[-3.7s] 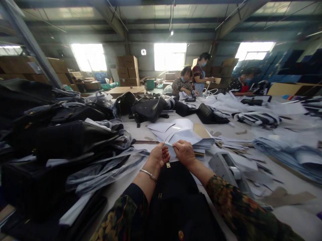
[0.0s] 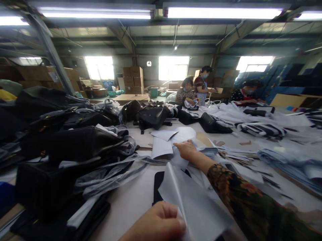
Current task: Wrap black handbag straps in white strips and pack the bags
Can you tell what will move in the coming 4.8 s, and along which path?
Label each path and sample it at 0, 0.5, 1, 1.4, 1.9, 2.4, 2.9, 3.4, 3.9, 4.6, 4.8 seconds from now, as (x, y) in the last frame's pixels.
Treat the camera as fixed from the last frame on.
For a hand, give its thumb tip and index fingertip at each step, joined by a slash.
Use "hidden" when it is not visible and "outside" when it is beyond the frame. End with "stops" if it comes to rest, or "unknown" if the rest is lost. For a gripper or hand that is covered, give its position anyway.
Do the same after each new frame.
black handbag with gold clasp: (159, 191) (159, 191) (159, 191) (159, 191) (159, 191) (159, 191) (159, 191) outside outside hidden hidden
white tissue paper sheet: (194, 201) (199, 203) (203, 205) (193, 213) outside outside outside outside outside outside (183, 238)
right hand: (180, 150)/(174, 146) (166, 152)/(164, 152) (199, 145)/(190, 144) (209, 229)/(193, 185) outside outside/(173, 210) outside/(181, 218) (213, 238)/(209, 202) (212, 238)/(198, 195) (196, 240)/(185, 206) (195, 224)/(189, 199)

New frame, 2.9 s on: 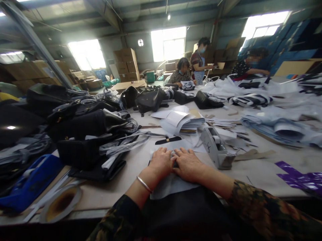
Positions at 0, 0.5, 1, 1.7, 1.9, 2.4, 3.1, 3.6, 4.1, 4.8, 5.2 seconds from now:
black handbag with gold clasp: (179, 201) (178, 203) (171, 204) (180, 202) stops
white tissue paper sheet: (172, 173) (182, 170) (183, 170) (173, 173) (172, 169) (177, 169) (175, 172) (173, 170) (175, 172) (176, 171) (178, 170)
left hand: (176, 159)/(175, 156) (162, 154)/(158, 145) (162, 148)/(160, 143) (144, 180)/(143, 171) (144, 173)/(144, 163) (184, 168)/(175, 157) (181, 167)/(175, 154) (179, 170)/(179, 156) (172, 166)/(174, 158) (183, 175)/(179, 158) (184, 177)/(178, 157)
right hand: (171, 171)/(172, 160) (190, 165)/(190, 150) (188, 164)/(182, 146) (179, 166)/(174, 153) (179, 161)/(177, 150) (181, 157)/(179, 152) (180, 180)/(183, 161) (160, 175)/(159, 156) (175, 170)/(178, 157) (178, 167)/(177, 157) (186, 175)/(189, 157)

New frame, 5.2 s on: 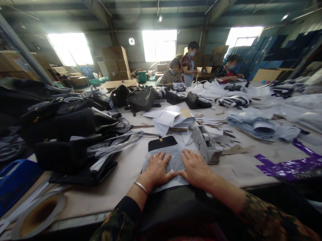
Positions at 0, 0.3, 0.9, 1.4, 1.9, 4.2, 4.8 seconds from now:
rolled white paper tube: hidden hidden hidden hidden hidden (219, 116) (161, 151)
left hand: (177, 173)/(170, 155) (176, 174)/(171, 155) (175, 173)/(169, 156) (169, 168)/(165, 154) (177, 174)/(171, 156) stops
right hand: (179, 171)/(180, 154) (187, 175)/(192, 175) (168, 164)/(169, 153) (167, 165)/(169, 153) (170, 163)/(171, 153) (246, 132)/(244, 126) (182, 149)/(176, 148)

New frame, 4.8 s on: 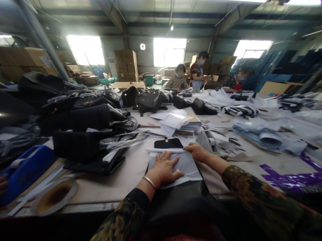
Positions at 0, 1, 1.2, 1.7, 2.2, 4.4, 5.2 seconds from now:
left hand: (184, 175)/(179, 157) (184, 176)/(177, 155) (183, 176)/(177, 157) (175, 165)/(173, 159) (175, 165)/(171, 154) (175, 166)/(171, 155) (178, 164)/(173, 154)
right hand: (188, 150)/(182, 150) (171, 154)/(167, 152) (171, 153)/(168, 152) (173, 158)/(170, 158) (173, 158)/(170, 158) (191, 194)/(184, 192) (194, 161)/(200, 163)

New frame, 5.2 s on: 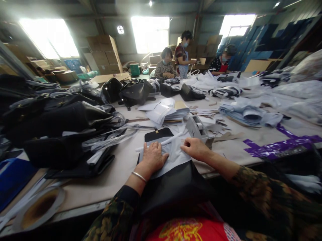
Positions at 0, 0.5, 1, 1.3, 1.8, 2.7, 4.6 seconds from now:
left hand: (167, 153)/(162, 145) (169, 153)/(162, 144) (168, 153)/(161, 143) (169, 153)/(162, 143) (172, 158)/(162, 144) (172, 161)/(165, 144) (170, 155)/(165, 142)
right hand: (182, 148)/(187, 149) (187, 155)/(191, 162) unknown

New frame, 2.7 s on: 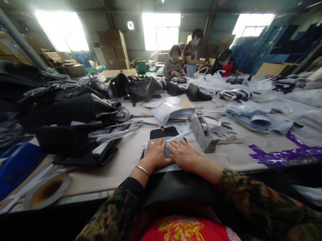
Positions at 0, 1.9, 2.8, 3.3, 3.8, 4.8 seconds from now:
black handbag with gold clasp: (174, 181) hidden (171, 173) stops
white tissue paper sheet: (169, 156) (173, 153) (170, 145) (173, 149) (168, 153) (167, 154)
left hand: (174, 159)/(168, 141) (173, 153)/(168, 140) (171, 151)/(167, 139) (172, 147)/(168, 138) (174, 153)/(168, 143) (167, 143)/(168, 143)

